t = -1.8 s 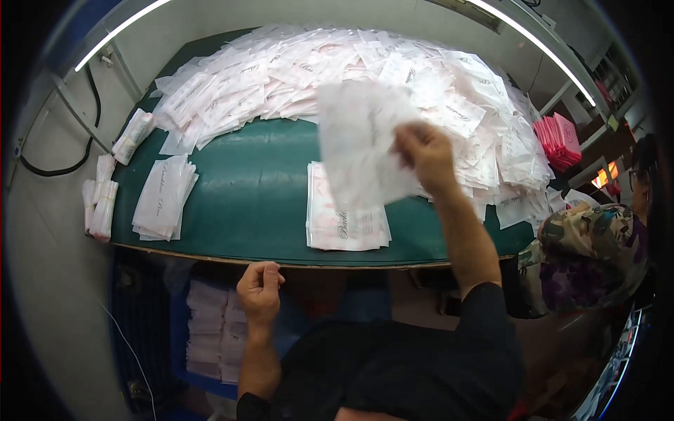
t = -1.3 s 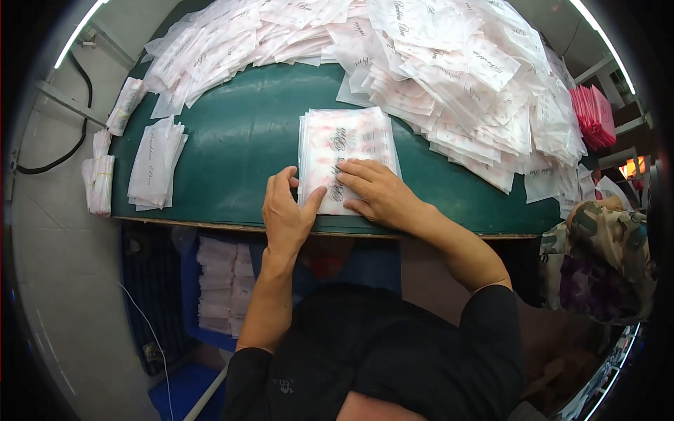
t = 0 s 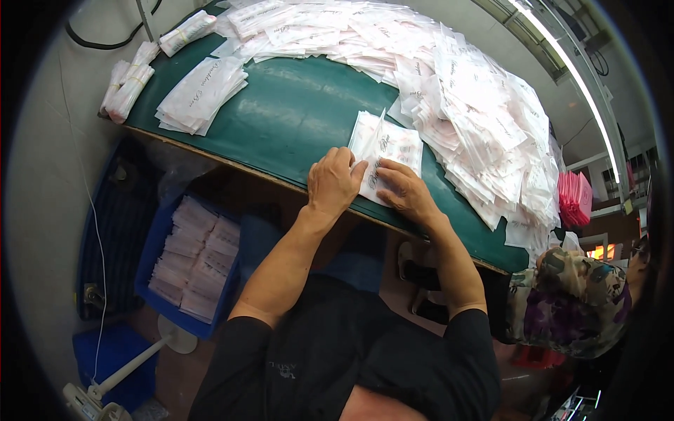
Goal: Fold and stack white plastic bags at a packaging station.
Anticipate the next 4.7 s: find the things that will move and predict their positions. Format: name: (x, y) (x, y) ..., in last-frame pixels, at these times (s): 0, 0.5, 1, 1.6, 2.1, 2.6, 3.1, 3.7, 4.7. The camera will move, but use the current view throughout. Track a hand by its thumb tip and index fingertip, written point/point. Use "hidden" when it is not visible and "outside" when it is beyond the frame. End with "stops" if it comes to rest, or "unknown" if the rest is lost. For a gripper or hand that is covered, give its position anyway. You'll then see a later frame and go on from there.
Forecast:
translucent white printed plastic bag: (390, 156) (356, 229) (317, 228) (320, 235) (315, 217) (326, 184) (424, 103) (484, 69) hidden
translucent white printed plastic bag: hidden (386, 155) (386, 155) (386, 155) (386, 155) (386, 155) (386, 155) (415, 131) (313, 201)
left hand: (366, 165)/(348, 165) (328, 200)/(319, 197) (304, 204)/(299, 203) (311, 207)/(305, 208) (325, 210)/(326, 204) (342, 227)/(344, 206) (345, 148)/(340, 158) (387, 145)/(378, 131) (305, 183)/(297, 180)
right hand: (383, 191)/(382, 166) (356, 202)/(361, 193) (314, 203)/(310, 195) (319, 210)/(315, 202) (316, 231)/(316, 217) (358, 155)/(319, 115) (462, 92)/(457, 97) (402, 159)/(402, 136) (318, 184)/(314, 176)

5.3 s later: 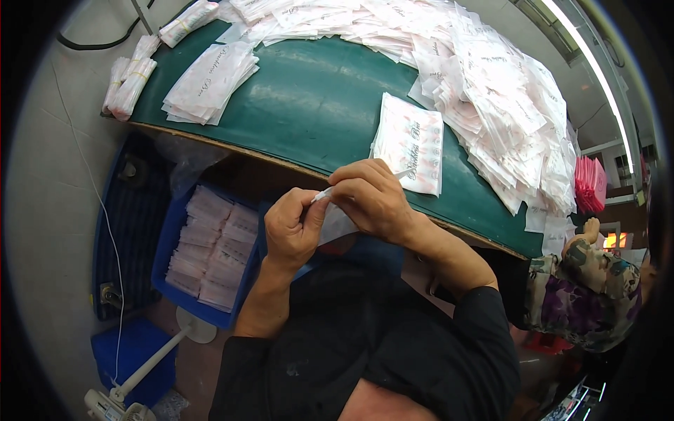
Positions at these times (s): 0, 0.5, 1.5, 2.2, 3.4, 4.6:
translucent white printed plastic bag: (337, 219) (357, 203) (398, 156) (426, 129) hidden hidden
translucent white printed plastic bag: (410, 143) (410, 143) (410, 143) (410, 143) (405, 136) (349, 222)
left hand: (328, 198)/(321, 198) (352, 192)/(349, 186) (379, 196)/(379, 194) (393, 153)/(395, 163) (427, 156)/(422, 141) (342, 195)/(335, 192)
right hand: (338, 197)/(338, 190) (361, 208)/(355, 190) (451, 149)/(406, 118) (445, 147)/(431, 129) (437, 162)/(438, 144) (357, 202)/(353, 192)

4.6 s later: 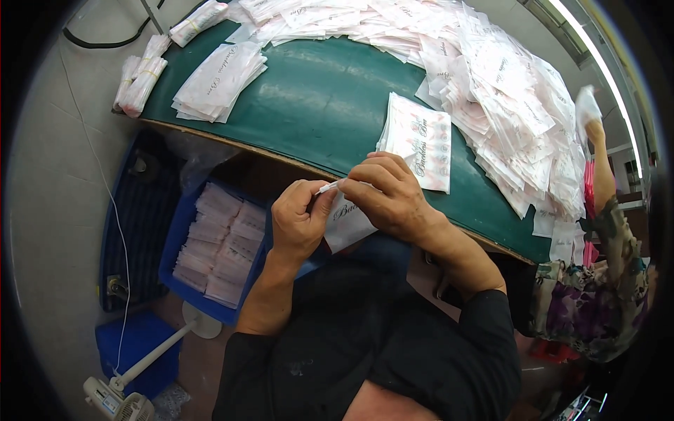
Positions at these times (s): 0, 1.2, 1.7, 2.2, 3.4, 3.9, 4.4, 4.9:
translucent white printed plastic bag: (350, 219) (318, 250) (323, 236) (338, 193) (525, 49) (504, 75) stops
translucent white printed plastic bag: (419, 140) (419, 140) (419, 140) (419, 140) (419, 140) (418, 147) (375, 210) (352, 227)
left hand: (335, 188)/(329, 186) (305, 240)/(300, 237) (334, 217)/(330, 214) (329, 231)/(326, 191) (429, 136)/(422, 116) (421, 148)/(414, 141) (362, 182)/(355, 179) (343, 201)/(336, 201)
right hand: (351, 196)/(346, 185) (346, 228)/(334, 208) (344, 249)/(344, 230) (371, 215)/(340, 199) (505, 79)/(515, 66) (443, 146)/(448, 125) (392, 171)/(395, 161) (351, 206)/(349, 196)

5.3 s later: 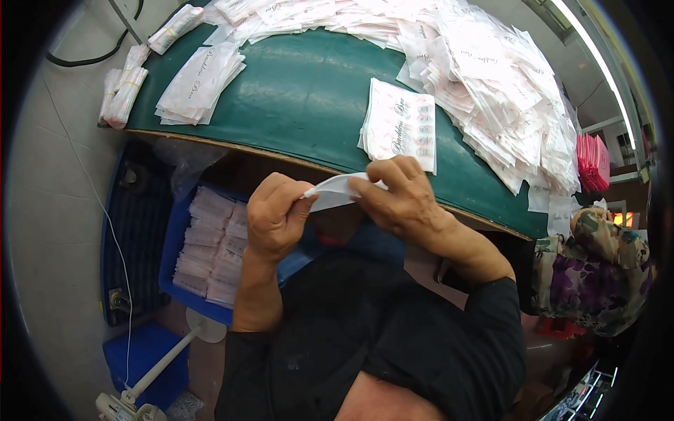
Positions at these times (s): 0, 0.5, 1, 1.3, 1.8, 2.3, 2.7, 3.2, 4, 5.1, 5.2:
translucent white printed plastic bag: (339, 192) (346, 192) (327, 159) (372, 156) (487, 23) (484, 54) (484, 54) (484, 54) (484, 54) (484, 54) hidden
translucent white printed plastic bag: (400, 126) (400, 126) (400, 126) (400, 126) (400, 126) (408, 121) (423, 117) (383, 186) (340, 186) (353, 147) (353, 134)
left hand: (315, 188)/(308, 186) (348, 191)/(348, 185) (342, 194)/(343, 196) (373, 181)/(368, 182) (422, 113)/(413, 92) (404, 114)/(399, 102) (412, 126)/(403, 123) (354, 178)/(348, 177) (307, 181)/(302, 180) (361, 185)/(358, 161) (343, 169)/(345, 168)
right hand: (362, 199)/(353, 184) (354, 210)/(345, 188) (382, 148)/(339, 103) (424, 125)/(394, 90) (512, 36)/(525, 42) (428, 131)/(428, 113) (424, 122)/(429, 96) (391, 163)/(396, 156) (385, 173)/(379, 165) (382, 127)/(339, 100) (375, 156)/(354, 145)

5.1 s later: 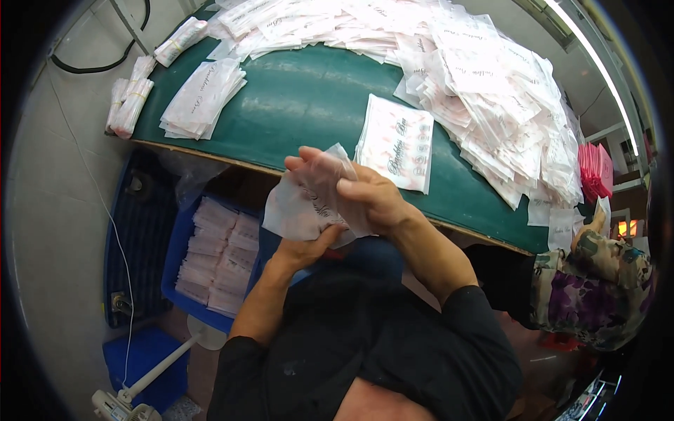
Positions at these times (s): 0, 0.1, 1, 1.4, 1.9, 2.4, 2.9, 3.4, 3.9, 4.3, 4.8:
translucent white printed plastic bag: (314, 200) (319, 183) (496, 59) (496, 59) hidden hidden hidden hidden hidden hidden hidden
translucent white printed plastic bag: (397, 142) (397, 142) (408, 141) (395, 173) (339, 228) (332, 245) (337, 236) (332, 226) (348, 222) (335, 236) (321, 204)
left hand: (337, 226)/(333, 203) (318, 211)/(321, 209) (380, 155)/(374, 145) (372, 160)/(368, 156) (319, 208)/(314, 204) (317, 221)/(313, 220) (328, 227)/(326, 221) (336, 240)/(328, 219) (339, 236)/(339, 233) (313, 212)/(312, 210) (321, 234)/(319, 237)
right hand: (338, 180)/(301, 155) (343, 202)/(325, 190) (405, 162)/(405, 145) (387, 156)/(387, 145) (335, 202)/(328, 193) (322, 224)/(318, 216) (351, 236)/(342, 219) (338, 223)/(310, 216) (377, 202)/(348, 186) (317, 266)/(313, 263) (342, 203)/(305, 174)

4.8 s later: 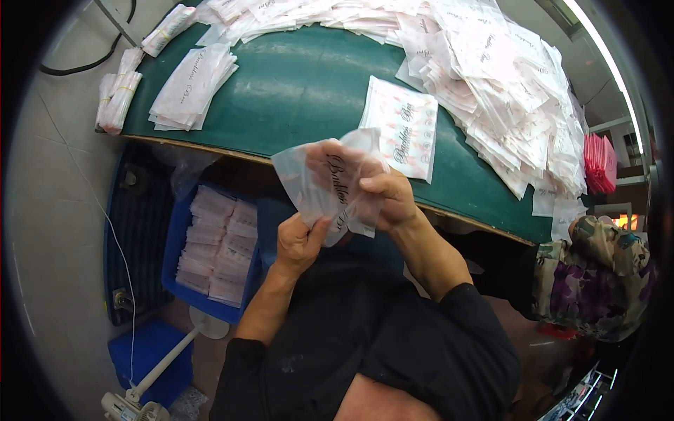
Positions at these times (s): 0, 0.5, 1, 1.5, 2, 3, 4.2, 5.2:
translucent white printed plastic bag: (332, 184) (281, 167) (169, 90) (185, 68) (199, 78) stops
translucent white printed plastic bag: (402, 126) (402, 126) (402, 126) (402, 126) (404, 130) (385, 179) (346, 202) (356, 170)
left hand: (331, 218)/(328, 221) (260, 197)/(265, 200) (151, 124)/(154, 131) (207, 71)/(197, 62) (398, 131)/(393, 117) (371, 165)/(364, 162) (350, 183)/(343, 180) (372, 206)/(370, 196)
right hand: (361, 186)/(317, 149) (317, 177)/(312, 179) (198, 78)/(201, 88) (211, 75)/(211, 55) (409, 142)/(412, 123) (403, 155)/(407, 147) (362, 207)/(359, 187) (426, 152)/(374, 112)

